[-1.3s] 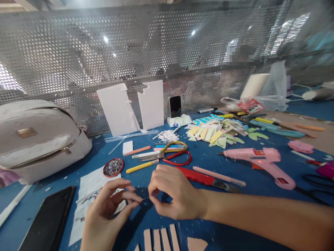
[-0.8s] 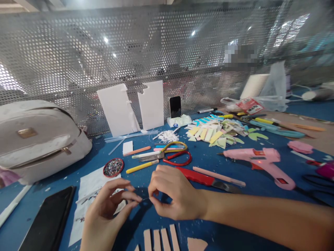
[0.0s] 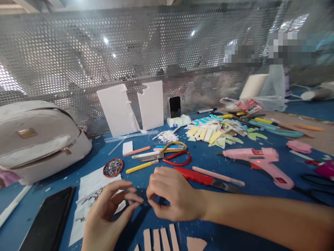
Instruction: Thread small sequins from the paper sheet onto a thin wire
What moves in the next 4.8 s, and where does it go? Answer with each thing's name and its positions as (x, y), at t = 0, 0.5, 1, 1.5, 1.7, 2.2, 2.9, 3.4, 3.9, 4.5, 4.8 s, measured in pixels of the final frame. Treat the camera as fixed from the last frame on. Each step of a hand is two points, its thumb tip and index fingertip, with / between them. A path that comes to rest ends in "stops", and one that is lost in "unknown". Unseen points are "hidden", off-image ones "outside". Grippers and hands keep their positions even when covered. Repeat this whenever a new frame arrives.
thin wire: (146, 202) (144, 200) (145, 205) (152, 181) (162, 185) (142, 199) (144, 183) (145, 198) (144, 204) stops
left hand: (134, 200)/(130, 186) (137, 197)/(132, 182) (143, 199)/(135, 182) (140, 203)/(139, 185) (145, 214)/(151, 203) (135, 196)/(135, 189) (138, 185)/(137, 189) (138, 199)/(137, 198) (136, 201)/(132, 193) stops
right hand: (152, 196)/(153, 200) (148, 197)/(146, 200) (143, 205)/(145, 202) (150, 178)/(153, 182) (154, 167)/(154, 171) (144, 202)/(143, 198) (148, 180)/(151, 185) (153, 194)/(153, 198) (151, 197)/(152, 203) stops

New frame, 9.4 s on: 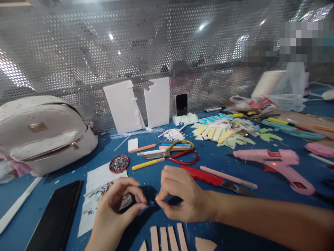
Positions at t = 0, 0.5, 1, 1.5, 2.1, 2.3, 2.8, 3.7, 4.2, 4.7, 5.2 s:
thin wire: (152, 202) (152, 201) (152, 200) (152, 201) (150, 207) (150, 207) (161, 165) (152, 201) stops
left hand: (144, 199)/(138, 185) (143, 198)/(137, 185) (142, 198)/(138, 186) (144, 199)/(141, 191) (145, 199)/(143, 190) (147, 200)/(145, 192) (144, 197)/(143, 190) (143, 199)/(141, 187) stops
right hand: (161, 194)/(164, 203) (160, 194)/(163, 202) (161, 193)/(162, 200) (159, 195)/(161, 202) (150, 208)/(152, 202) (151, 206)/(153, 204) (162, 162)/(163, 165) (157, 196)/(159, 201) (159, 193)/(163, 199) (159, 194)/(162, 200) (158, 196)/(160, 201)

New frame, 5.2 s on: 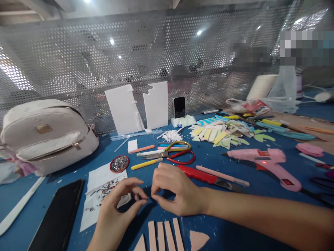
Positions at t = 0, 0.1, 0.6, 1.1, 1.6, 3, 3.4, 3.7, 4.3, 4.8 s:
thin wire: (150, 197) (150, 199) (149, 204) (156, 175) (151, 193) (150, 181) (148, 186) (149, 190) (150, 193) (149, 193)
left hand: (143, 197)/(141, 183) (144, 198)/(143, 184) (145, 198)/(143, 190) (147, 208)/(162, 217) (143, 195)/(152, 201) (120, 188)/(124, 191) (133, 189)/(132, 192) (143, 200)/(139, 194) (142, 200)/(138, 192) (143, 199)/(139, 191)
right hand: (155, 192)/(157, 196) (155, 194)/(156, 198) (148, 204)/(149, 203) (156, 170)/(157, 174) (148, 194)/(150, 195) (151, 177)/(153, 181) (154, 182)/(154, 187) (154, 184)/(156, 189) (154, 187)/(155, 191) (155, 187)/(155, 192)

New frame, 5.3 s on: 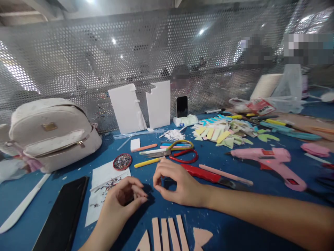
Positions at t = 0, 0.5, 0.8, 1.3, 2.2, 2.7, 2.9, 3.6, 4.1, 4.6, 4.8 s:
thin wire: (152, 190) (151, 201) (151, 207) (157, 183) (151, 197) (152, 199) (152, 200) (151, 202) (153, 203) (161, 181) (161, 179)
left hand: (146, 196)/(142, 187) (149, 201)/(145, 185) (152, 206)/(145, 176) (149, 201)/(147, 177) (145, 197)/(143, 176) (145, 199)/(143, 176) (145, 199)/(143, 178) (146, 199)/(144, 177) (147, 196)/(146, 180) (147, 200)/(151, 195) (147, 200)/(153, 202)
right hand: (157, 185)/(158, 189) (152, 197)/(148, 200) (150, 206)/(148, 206) (160, 179)/(159, 181) (153, 193)/(154, 195) (156, 194)/(155, 197) (156, 195)/(156, 198) (154, 196)/(154, 199) (150, 205)/(153, 203) (158, 168)/(159, 170) (159, 169)/(158, 172)

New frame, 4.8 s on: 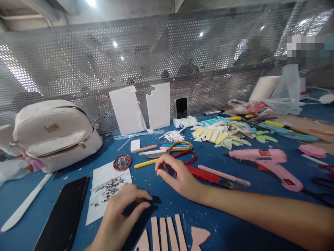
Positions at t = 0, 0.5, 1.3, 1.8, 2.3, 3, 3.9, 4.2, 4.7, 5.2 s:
thin wire: (160, 178) (150, 187) (151, 180) stops
left hand: (147, 199)/(152, 201) (144, 191)/(146, 190) (137, 181)/(138, 185) (138, 180)/(138, 184) (144, 182)/(146, 180) (143, 187)/(148, 180) (141, 185)/(145, 175) (143, 187)/(144, 175) (143, 186)/(143, 174) (141, 186)/(141, 173)
right hand: (159, 169)/(158, 172) (150, 185)/(154, 187) (152, 177)/(155, 181) (152, 177)/(155, 180) (153, 177)/(155, 181) stops

